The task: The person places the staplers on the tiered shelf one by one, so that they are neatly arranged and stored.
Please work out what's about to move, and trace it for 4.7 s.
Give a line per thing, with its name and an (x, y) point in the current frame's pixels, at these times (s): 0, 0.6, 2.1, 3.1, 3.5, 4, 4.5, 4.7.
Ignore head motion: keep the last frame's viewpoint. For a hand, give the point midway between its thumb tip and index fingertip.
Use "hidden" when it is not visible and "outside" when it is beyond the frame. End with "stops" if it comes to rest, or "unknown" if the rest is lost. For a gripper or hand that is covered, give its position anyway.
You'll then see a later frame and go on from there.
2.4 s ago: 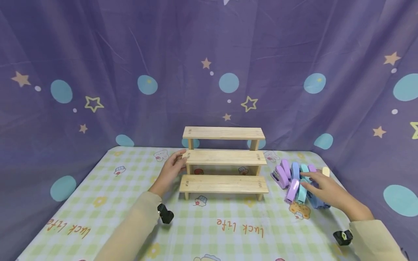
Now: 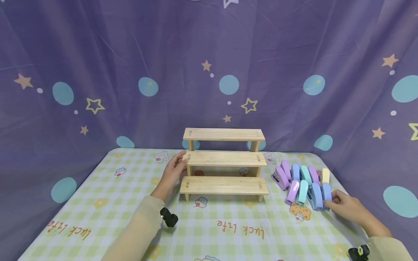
blue stapler: (327, 194) (327, 194) (304, 164) (246, 146) (230, 135) (217, 126) (212, 126) (211, 126)
right hand: (321, 201) (323, 200) (299, 171) (242, 152) (227, 142) (213, 133) (208, 132) (207, 131)

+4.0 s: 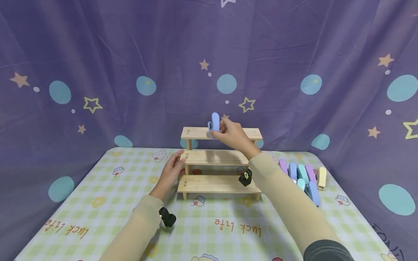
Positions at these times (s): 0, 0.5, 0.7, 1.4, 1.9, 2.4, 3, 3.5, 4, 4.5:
right hand: (211, 132) (205, 131) (205, 131) (203, 131) (202, 130) (202, 129) (205, 130) (215, 132) (229, 137) (251, 145)

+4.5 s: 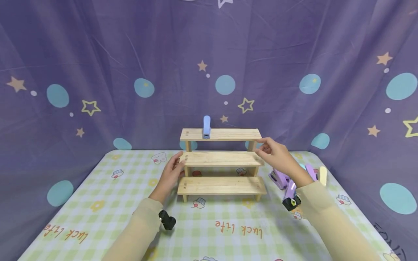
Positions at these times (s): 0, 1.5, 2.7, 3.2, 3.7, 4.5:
blue stapler: (314, 195) (314, 195) (313, 195) (314, 193) (317, 186) (307, 172)
right hand: (251, 146) (309, 183) (310, 199) (311, 197) (314, 191) (304, 176)

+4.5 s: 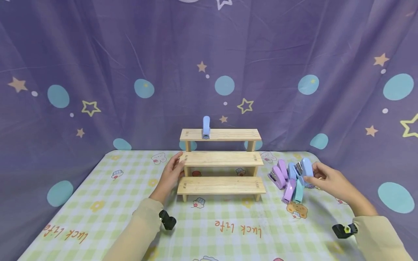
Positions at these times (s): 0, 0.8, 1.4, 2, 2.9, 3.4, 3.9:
blue stapler: (306, 171) (265, 152) (244, 139) (232, 129) (225, 126) stops
right hand: (303, 176) (264, 159) (242, 145) (229, 134) (221, 130) stops

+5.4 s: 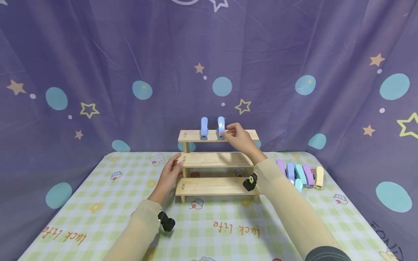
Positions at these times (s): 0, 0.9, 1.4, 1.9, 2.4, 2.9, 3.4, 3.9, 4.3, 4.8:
right hand: (220, 131) (238, 142) (256, 156) (276, 172) (292, 183) (296, 189) (294, 193) (293, 196) (294, 195) (297, 192)

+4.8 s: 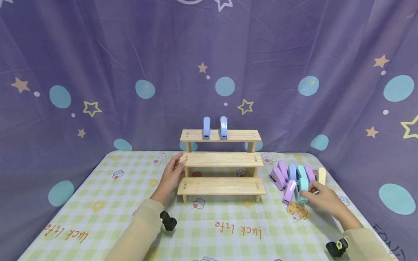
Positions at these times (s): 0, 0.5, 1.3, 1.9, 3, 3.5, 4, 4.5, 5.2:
teal stapler: (302, 189) (308, 179) (294, 164) (271, 148) (247, 127) (244, 126) stops
right hand: (300, 193) (304, 183) (292, 169) (268, 153) (244, 131) (242, 130) (240, 131) stops

